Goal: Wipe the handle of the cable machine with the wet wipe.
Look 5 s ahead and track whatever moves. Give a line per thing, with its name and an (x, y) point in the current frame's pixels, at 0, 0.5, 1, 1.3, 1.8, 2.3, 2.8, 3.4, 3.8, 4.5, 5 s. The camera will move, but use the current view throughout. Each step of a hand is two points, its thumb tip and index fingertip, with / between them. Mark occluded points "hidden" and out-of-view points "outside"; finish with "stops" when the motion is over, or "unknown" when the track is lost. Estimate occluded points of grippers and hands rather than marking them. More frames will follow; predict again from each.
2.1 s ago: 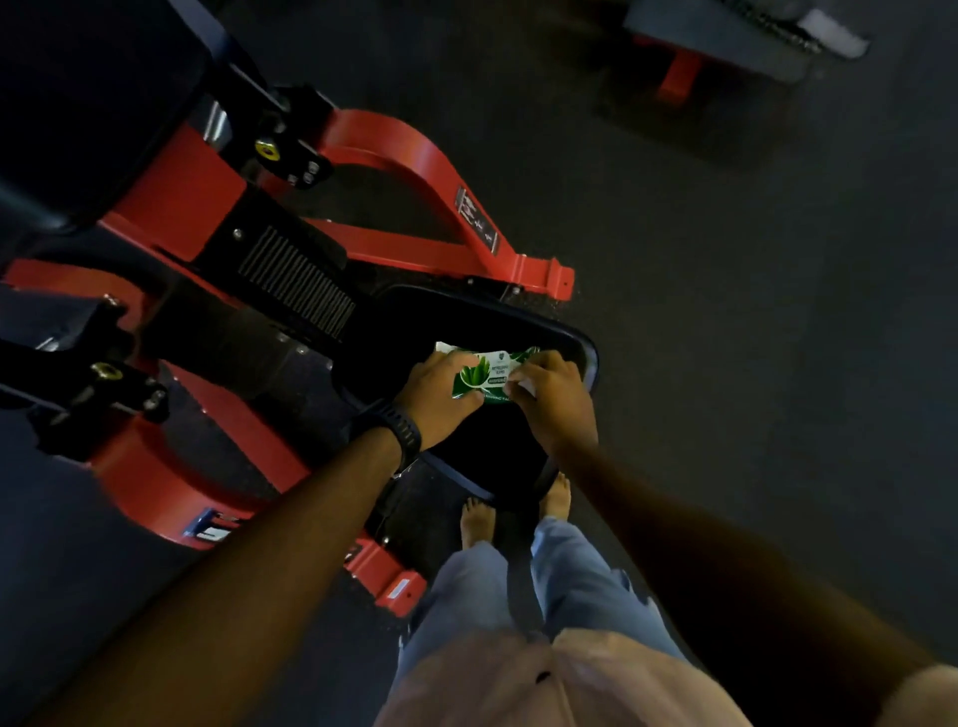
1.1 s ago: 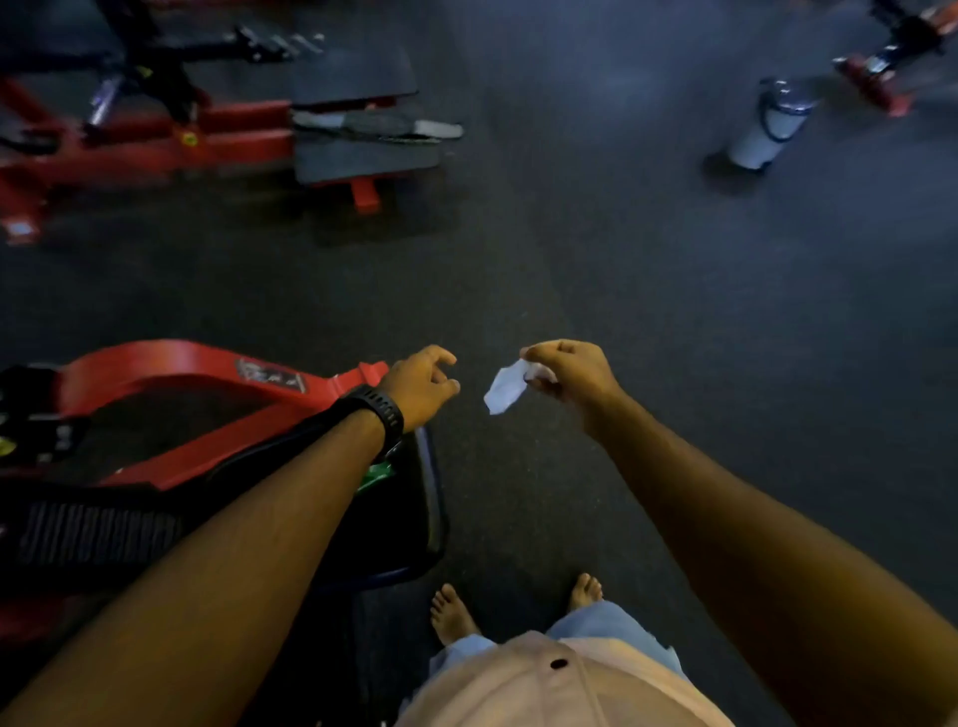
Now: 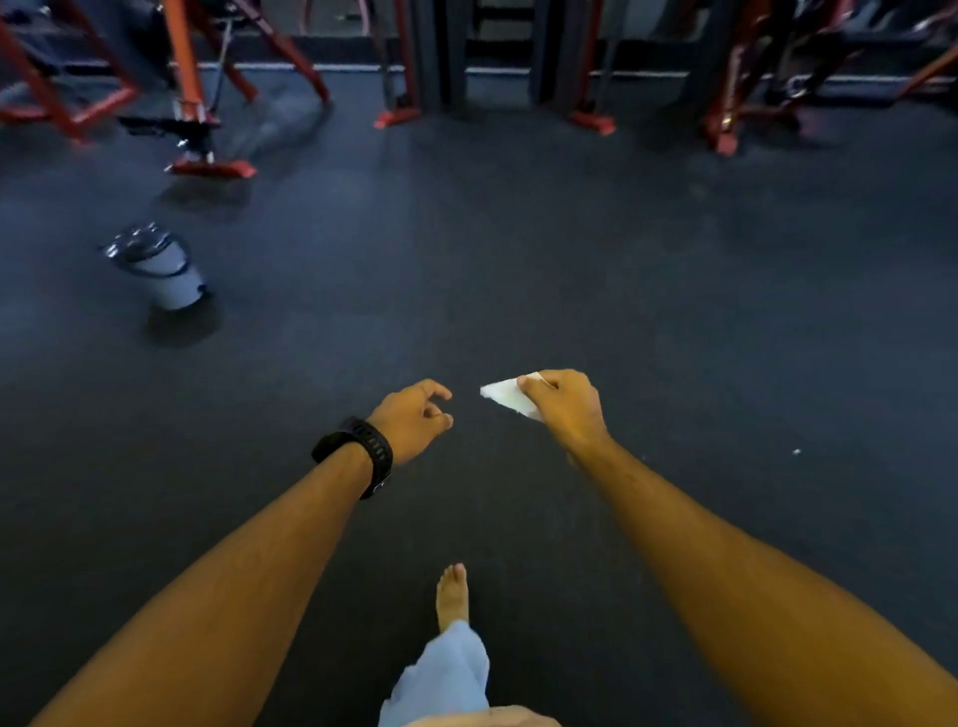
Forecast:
white wet wipe: (513, 396) (581, 169) (658, 93) (689, 57) (724, 16) outside outside outside outside outside outside
left hand: (449, 402)/(452, 389) (524, 179)/(529, 172) (612, 87)/(616, 85) (654, 57)/(658, 56) (694, 14)/(697, 13) outside outside outside outside outside outside
right hand: (527, 373)/(532, 398) (602, 150)/(590, 160) (668, 78)/(665, 76) (700, 52)/(697, 45) (731, 9)/(733, 9) outside outside outside outside outside outside

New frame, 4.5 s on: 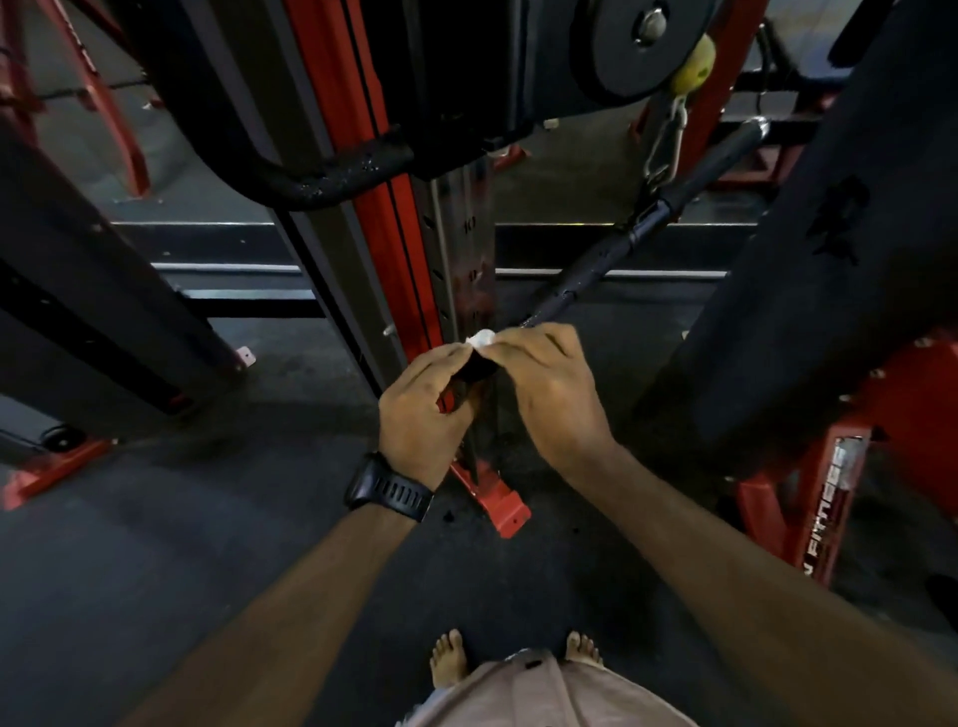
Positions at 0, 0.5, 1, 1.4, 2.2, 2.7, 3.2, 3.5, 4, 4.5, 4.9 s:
white wet wipe: (482, 339) (513, 315) (533, 292) (566, 268) (592, 231) (510, 301) (515, 312) (537, 326) (517, 371) (537, 337) (554, 294)
left hand: (473, 384)/(463, 348) (485, 380)/(471, 350) (489, 385)/(475, 355) (489, 381)/(475, 350) (488, 377)/(477, 347) (493, 378)/(480, 349) (500, 389)/(488, 357) (495, 384)/(483, 353) (494, 380)/(482, 351) (488, 374)/(476, 344) (489, 375)/(479, 343)
right hand: (510, 356)/(500, 337) (527, 345)/(515, 328) (557, 321)/(543, 296) (586, 299)/(566, 274) (609, 252)/(591, 238) (542, 284)/(516, 282) (533, 323)/(506, 312) (532, 358)/(533, 332) (515, 373)/(513, 364) (536, 340)/(537, 332) (552, 303)/(554, 291)

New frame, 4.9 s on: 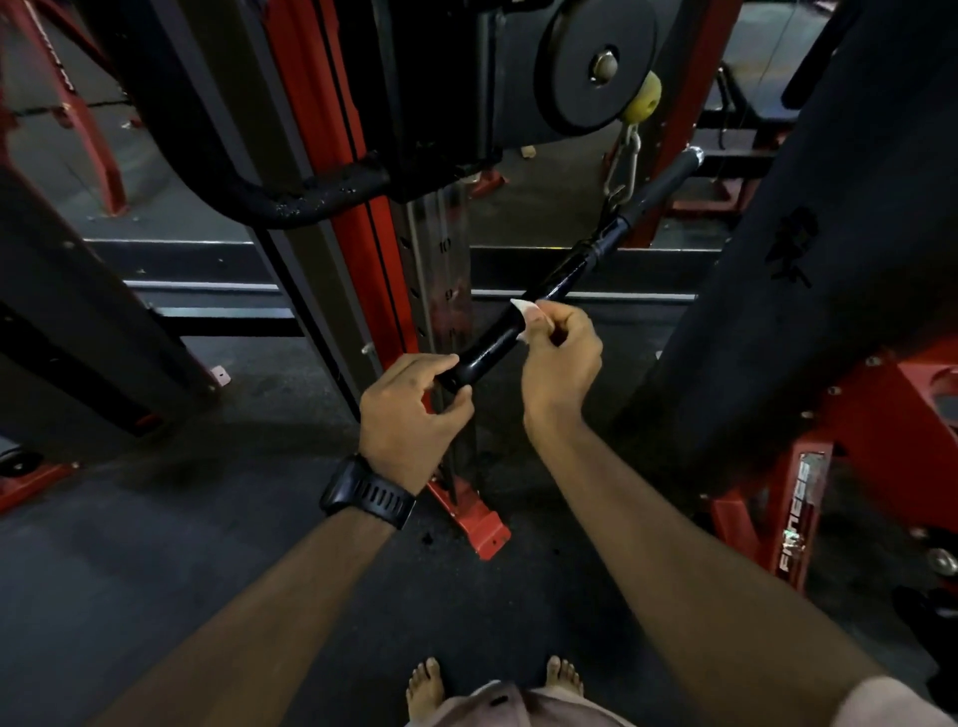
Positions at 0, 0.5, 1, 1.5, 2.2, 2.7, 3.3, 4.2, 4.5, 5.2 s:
white wet wipe: (525, 312) (486, 312) (491, 319) (520, 284) (560, 257) (582, 273) (529, 320) (461, 328) (440, 330) (500, 297)
black straight bar cable handle: (596, 249) (591, 251) (590, 248) (599, 244) (600, 234) (593, 237) (593, 243) (567, 243) (578, 237) (596, 229)
left hand: (463, 391)/(453, 359) (455, 392)/(443, 357) (464, 394)/(452, 359) (467, 387)/(456, 357) (462, 388)/(452, 361) (459, 388)/(451, 360) (448, 376)/(441, 351) (425, 357)/(433, 334) (444, 364)/(445, 341) (450, 367)/(449, 344)
right hand: (523, 321)/(525, 310) (501, 318)/(478, 311) (496, 306)/(480, 312) (537, 295)/(513, 285) (580, 261)/(569, 248) (570, 283)/(578, 277) (518, 329)/(527, 316) (473, 313)/(448, 309) (458, 313)/(444, 323) (504, 284)/(494, 310)

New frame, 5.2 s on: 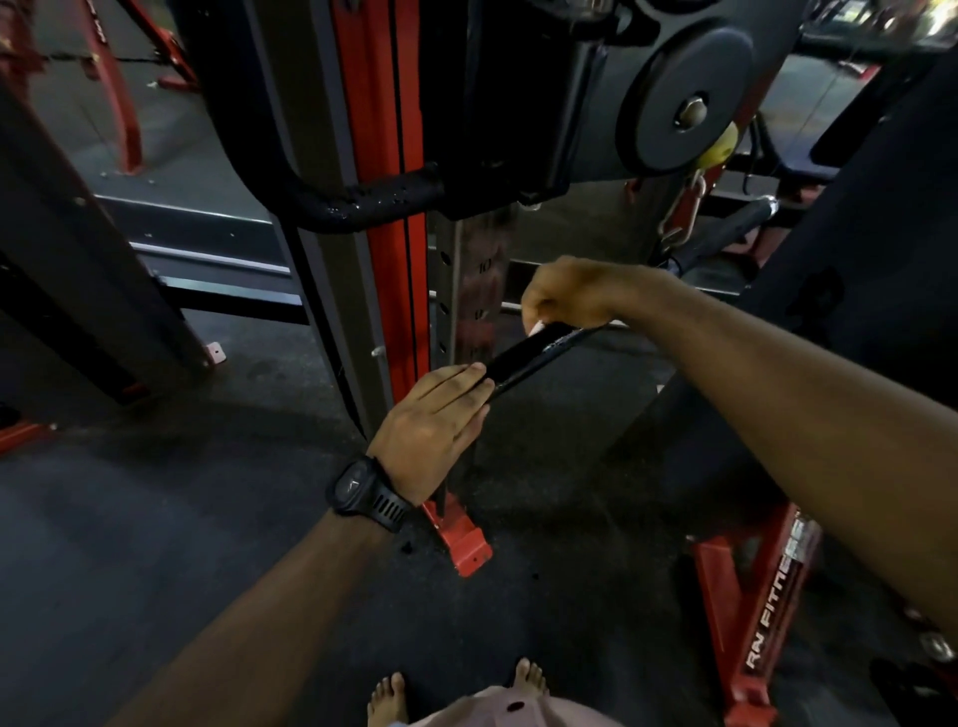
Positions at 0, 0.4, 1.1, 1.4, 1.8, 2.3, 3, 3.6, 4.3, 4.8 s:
white wet wipe: (536, 327) (546, 323) (641, 307) (623, 313) (534, 351) (497, 372) (656, 352) (686, 247) (662, 258) (683, 257)
black straight bar cable handle: (651, 274) (659, 285) (655, 292) (638, 283) (634, 280) (625, 286) (643, 285) (651, 282) (639, 285) (648, 292)
left hand: (479, 396)/(480, 372) (480, 393)/(481, 370) (463, 380)/(463, 362) (459, 372)/(461, 353) (461, 371)/(462, 352) (461, 375)/(462, 351) (597, 339)/(604, 313) (657, 308)/(638, 278) (641, 292)/(603, 274) (639, 312)/(612, 287)
right hand: (542, 314)/(528, 340) (572, 309)/(555, 328) (625, 326)/(638, 308) (600, 318)/(607, 312) (532, 349)/(529, 335) (482, 382)/(483, 372) (669, 342)/(671, 330) (702, 278)/(692, 257) (690, 296)/(677, 272) (706, 290)/(694, 267)

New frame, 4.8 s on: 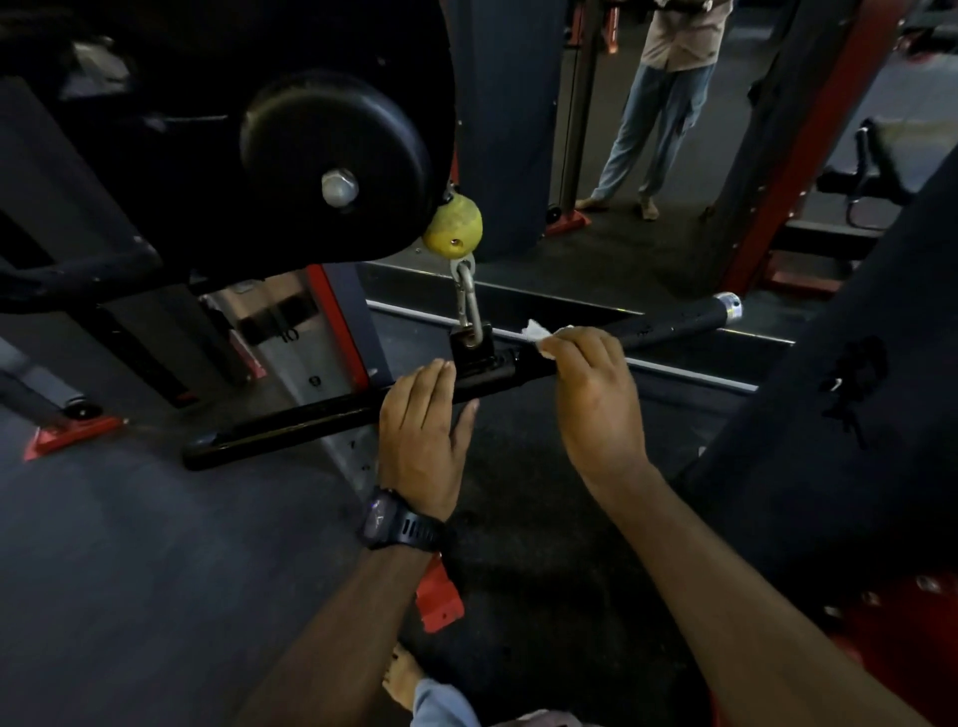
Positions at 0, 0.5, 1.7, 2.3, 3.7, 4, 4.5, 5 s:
white wet wipe: (536, 333) (555, 333) (665, 313) (669, 328) hidden hidden (624, 311) (673, 311)
black straight bar cable handle: (482, 373) (481, 396) (474, 399) (473, 396) (477, 391) (476, 391) (487, 391) (475, 395)
left hand: (463, 398)/(437, 365) (460, 419)/(437, 391) (447, 419)/(435, 393) (444, 422)/(436, 396) (453, 420)/(443, 395) (453, 416)/(444, 393) (464, 415)/(454, 392) (452, 419)/(446, 398)
right hand: (566, 375)/(551, 345) (583, 378)/(567, 345) (663, 341)/(651, 321) (657, 338)/(664, 326) (524, 357)/(496, 355) (601, 333)/(574, 335) (650, 319)/(624, 300) (687, 330)/(668, 314)

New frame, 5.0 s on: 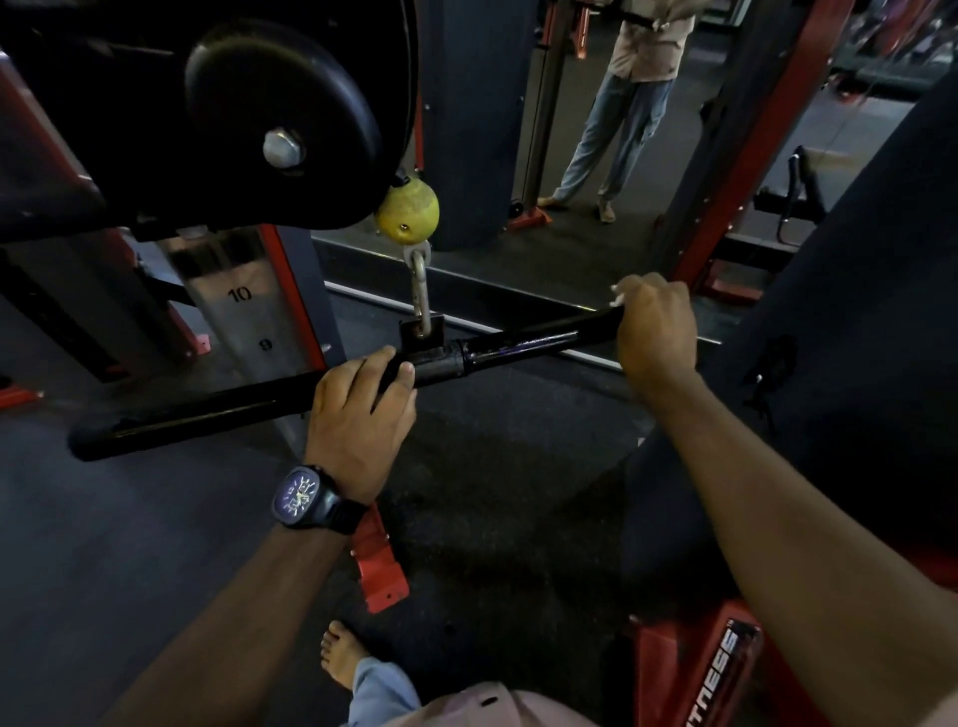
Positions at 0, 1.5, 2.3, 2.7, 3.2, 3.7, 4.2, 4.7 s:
white wet wipe: (617, 297) (569, 287) (509, 335) (504, 309) (564, 303) (618, 297) (631, 349) (555, 323)
right hand: (628, 315)/(612, 299) (555, 292)/(559, 285) (503, 335)/(509, 340) (500, 318)/(495, 309) (525, 327)/(504, 310) (637, 311)/(628, 297) (621, 360)/(623, 348) (553, 325)/(552, 323)

